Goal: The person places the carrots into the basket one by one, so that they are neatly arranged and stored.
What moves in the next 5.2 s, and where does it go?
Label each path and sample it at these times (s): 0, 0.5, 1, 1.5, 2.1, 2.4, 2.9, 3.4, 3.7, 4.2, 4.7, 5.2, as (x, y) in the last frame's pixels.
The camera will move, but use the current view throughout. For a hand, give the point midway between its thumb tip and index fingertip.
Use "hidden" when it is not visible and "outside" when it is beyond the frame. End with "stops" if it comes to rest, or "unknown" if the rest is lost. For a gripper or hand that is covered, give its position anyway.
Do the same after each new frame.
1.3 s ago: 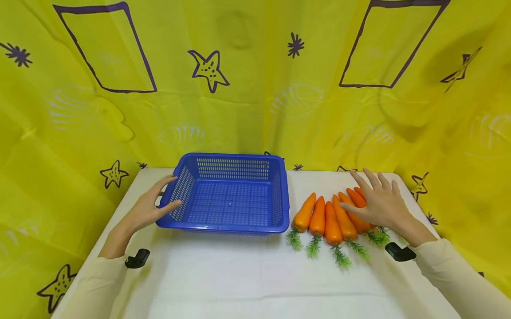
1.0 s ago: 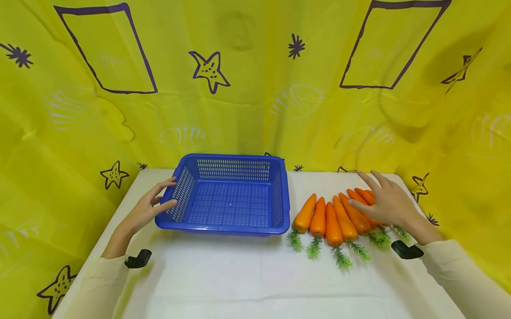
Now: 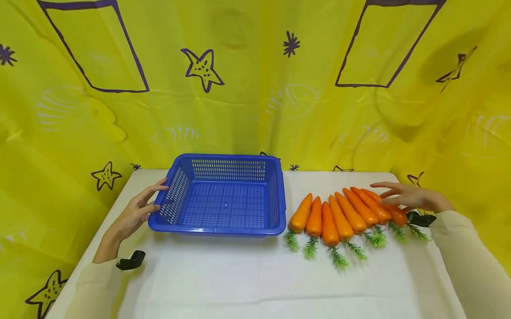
orange carrot with green leaves: (390, 207) (388, 206) (389, 207) (394, 201) (393, 178) (379, 170) (337, 160) (284, 155) (255, 160) (212, 176) (197, 189) (194, 194)
right hand: (381, 195) (382, 200) (385, 200) (390, 194) (389, 170) (378, 162) (335, 152) (281, 148) (252, 153) (208, 170) (195, 183) (191, 186)

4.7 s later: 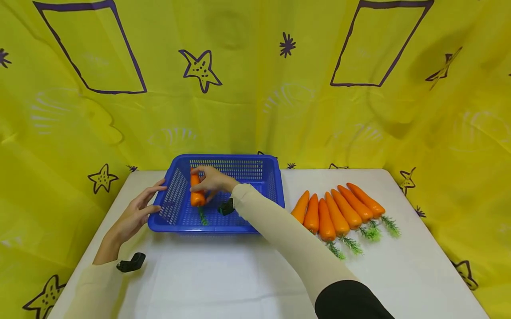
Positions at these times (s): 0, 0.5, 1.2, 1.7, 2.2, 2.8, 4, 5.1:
orange carrot with green leaves: (196, 189) (193, 194) (187, 199) stops
right hand: (194, 183) (190, 186) (186, 192) (187, 191) (201, 182) (233, 166) (339, 163) (368, 189)

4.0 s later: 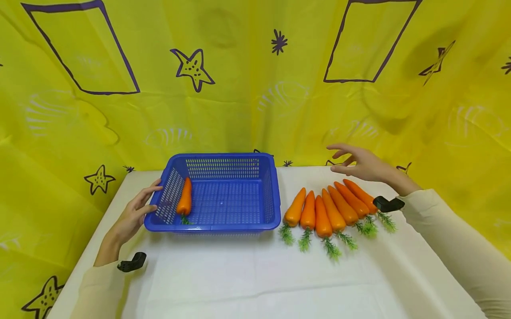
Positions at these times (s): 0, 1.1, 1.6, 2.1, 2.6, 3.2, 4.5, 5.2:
orange carrot with green leaves: (363, 196) (363, 196) (364, 196) (363, 196) (364, 196) (371, 193) (370, 160) (317, 153)
right hand: (334, 160) (363, 185) (362, 192) (361, 193) (361, 192) (366, 190) (365, 153) (313, 148)

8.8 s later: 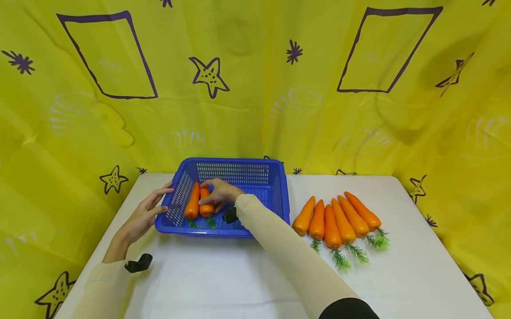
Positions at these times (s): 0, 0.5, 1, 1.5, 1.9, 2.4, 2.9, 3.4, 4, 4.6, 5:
right hand: (202, 196) (206, 195) (217, 192) (239, 185) (266, 180) (310, 180) (342, 183) (358, 181) (363, 186) (362, 200) (362, 203)

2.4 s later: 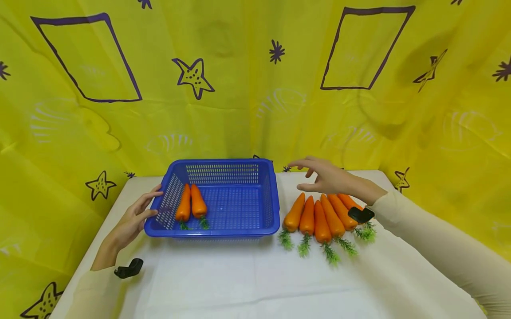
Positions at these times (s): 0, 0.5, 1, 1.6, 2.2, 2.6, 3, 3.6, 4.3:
right hand: (297, 177) (328, 179) (344, 177) (349, 181) (350, 195) stops

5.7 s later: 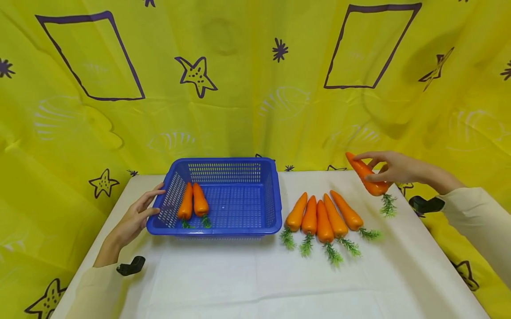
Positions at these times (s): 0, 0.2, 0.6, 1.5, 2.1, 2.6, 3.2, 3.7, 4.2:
orange carrot with green leaves: (367, 175) (362, 174) (345, 170) (285, 160) (253, 167) (231, 180) (219, 190) (214, 195) (211, 199)
right hand: (365, 169) (359, 168) (342, 163) (281, 154) (248, 160) (227, 173) (214, 185) (210, 189) (207, 192)

